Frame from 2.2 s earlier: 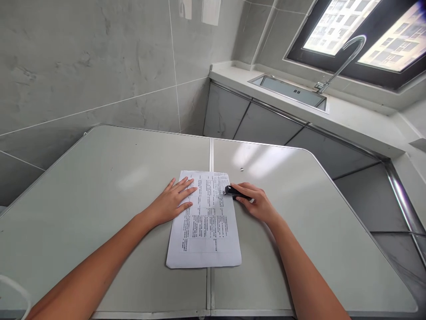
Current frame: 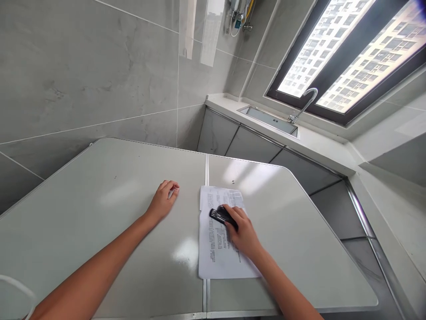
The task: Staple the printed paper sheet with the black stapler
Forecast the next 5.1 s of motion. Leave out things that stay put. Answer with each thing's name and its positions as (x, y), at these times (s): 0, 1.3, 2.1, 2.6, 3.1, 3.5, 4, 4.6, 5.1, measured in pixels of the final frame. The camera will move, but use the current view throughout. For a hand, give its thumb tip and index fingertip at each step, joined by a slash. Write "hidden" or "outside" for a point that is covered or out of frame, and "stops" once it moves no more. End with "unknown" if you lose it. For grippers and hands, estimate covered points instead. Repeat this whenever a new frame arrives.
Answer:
printed paper sheet: (225, 231) (244, 238) (241, 253) (232, 255) (185, 251) (161, 243) stops
black stapler with orange button: (224, 218) (244, 224) (238, 237) (230, 243) (188, 238) (164, 227) stops
small strip of staples: (234, 181) (234, 181) (234, 181) (234, 181) (234, 181) (234, 181) (229, 184) (180, 171) (170, 170)
left hand: (178, 188)/(180, 190) (170, 182)/(167, 194) (172, 183)/(169, 196) (172, 183)/(169, 196) (165, 178)/(157, 191) (142, 171)/(134, 182) (147, 171)/(139, 183) stops
right hand: (230, 220)/(222, 204) (255, 191)/(254, 195) (224, 213)/(214, 209) (209, 226)/(197, 214) (173, 217)/(167, 206) (149, 210)/(144, 200) (236, 186)/(228, 185) (183, 171)/(177, 172) (175, 169)/(171, 169)

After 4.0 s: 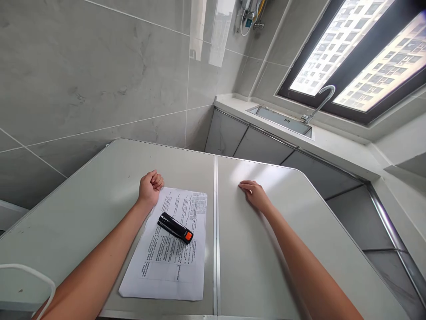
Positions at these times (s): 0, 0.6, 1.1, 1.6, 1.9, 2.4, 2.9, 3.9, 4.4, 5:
printed paper sheet: (170, 242) (170, 242) (170, 242) (170, 242) (170, 242) (170, 242) (172, 242) (215, 230) stops
black stapler with orange button: (175, 228) (175, 228) (175, 228) (175, 228) (175, 228) (175, 228) (175, 228) (215, 218) (212, 216) (215, 214)
small strip of staples: (239, 186) (189, 172) (180, 171) stops
left hand: (159, 172)/(152, 183) (159, 172)/(153, 184) (159, 172)/(153, 184) (165, 174)/(157, 186) (183, 186)/(179, 192) (187, 191)/(186, 194) (185, 187)/(184, 192) (193, 201)/(196, 202) (198, 219)/(200, 209) (199, 220)/(199, 214)
right hand: (246, 189)/(238, 187) (193, 172)/(187, 173) (185, 171)/(181, 170) (253, 187)/(250, 188) (251, 198)/(248, 199) (238, 201)/(233, 201) (200, 230)/(195, 227) (237, 218)/(232, 221) (215, 223)/(209, 212) (222, 217)/(216, 205)

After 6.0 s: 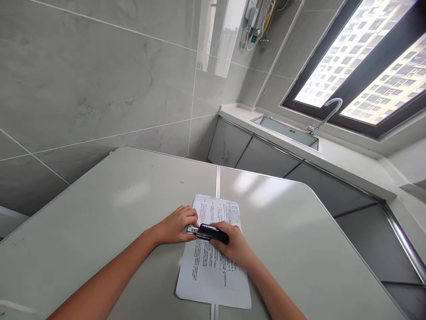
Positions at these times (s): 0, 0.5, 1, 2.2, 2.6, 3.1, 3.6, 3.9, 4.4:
small strip of staples: hidden hidden hidden hidden (210, 208) (247, 195) stops
left hand: (195, 239)/(196, 231) (193, 202)/(203, 210) (195, 215)/(204, 213) (194, 214)/(199, 207) (189, 208)/(194, 203) (183, 199)/(185, 199) (182, 191)/(187, 187) (182, 202)/(185, 206) (195, 212)/(198, 213)
right hand: (213, 241)/(209, 228) (222, 236)/(210, 231) (220, 236)/(208, 233) (195, 218)/(193, 223) (214, 206)/(211, 208) (248, 193)/(246, 196) (250, 213)/(247, 213) (248, 214)/(243, 214) (241, 217)/(237, 218)

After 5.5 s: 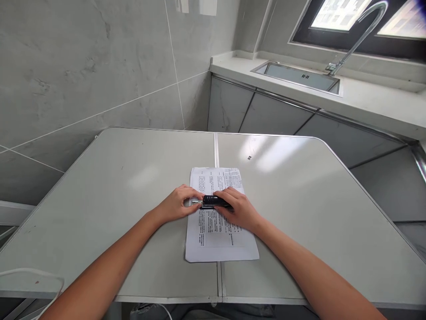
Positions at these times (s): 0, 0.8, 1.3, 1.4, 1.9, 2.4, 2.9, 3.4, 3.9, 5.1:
printed paper sheet: (220, 214) (220, 214) (220, 214) (220, 214) (220, 214) (220, 214) (220, 214) (220, 214) (220, 214) (242, 215)
black stapler with orange button: (217, 202) (217, 202) (217, 207) (215, 212) (255, 176) (254, 188) (247, 187) (246, 187) (242, 186) (232, 204)
left hand: (200, 205)/(204, 202) (199, 205)/(204, 205) (197, 206)/(198, 207) (200, 208)/(200, 210) (204, 210)/(212, 194) (203, 209)/(209, 194) (202, 210)/(208, 194) unknown
right hand: (217, 206)/(213, 198) (218, 206)/(214, 198) (219, 211)/(215, 202) (218, 215)/(212, 207) (253, 178)/(255, 172) (250, 193)/(246, 183) (244, 189)/(235, 180) (243, 188)/(234, 181) (242, 189)/(230, 183) (236, 210)/(232, 205)

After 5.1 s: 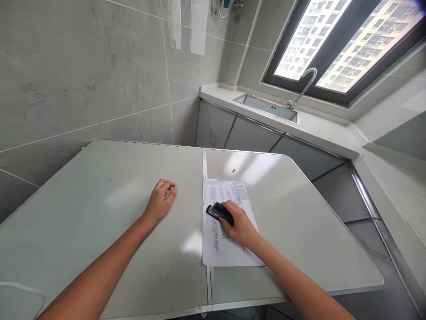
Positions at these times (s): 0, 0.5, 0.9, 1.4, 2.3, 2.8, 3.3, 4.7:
printed paper sheet: (230, 223) (247, 224) (247, 224) (247, 224) (247, 224) (247, 224) (247, 224) (239, 246)
black stapler with orange button: (220, 213) (241, 219) (241, 219) (241, 219) (241, 219) (241, 219) (241, 219) (232, 240)
left hand: (176, 187)/(178, 189) (157, 186)/(162, 185) (151, 187)/(148, 186) (151, 187)/(149, 186) (153, 187)/(151, 186) (153, 187)/(152, 186) (153, 187)/(152, 186) (163, 190)/(166, 192)
right hand: (224, 217)/(221, 213) (258, 192)/(256, 189) (267, 182)/(269, 186) (267, 182)/(270, 186) (267, 182)/(270, 186) (267, 182)/(270, 186) (233, 194)/(226, 187) (240, 234)/(231, 216)

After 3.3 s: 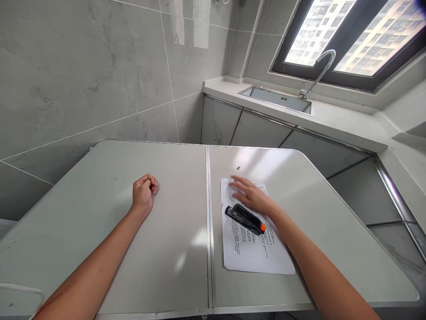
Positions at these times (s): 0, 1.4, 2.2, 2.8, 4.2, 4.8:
printed paper sheet: (252, 225) (242, 247) (174, 244) (168, 236) stops
black stapler with orange button: (246, 220) (235, 241) (162, 235) (159, 230) stops
left hand: (154, 186)/(153, 185) (164, 189)/(166, 191) (152, 184)/(151, 184) (151, 183)/(155, 185) (151, 183)/(156, 186) (160, 182)/(167, 183)
right hand: (236, 193)/(229, 185) (243, 236)/(233, 216) (162, 245)/(154, 225) (231, 177)/(227, 173) (199, 168)/(196, 168) (235, 190)/(236, 195)

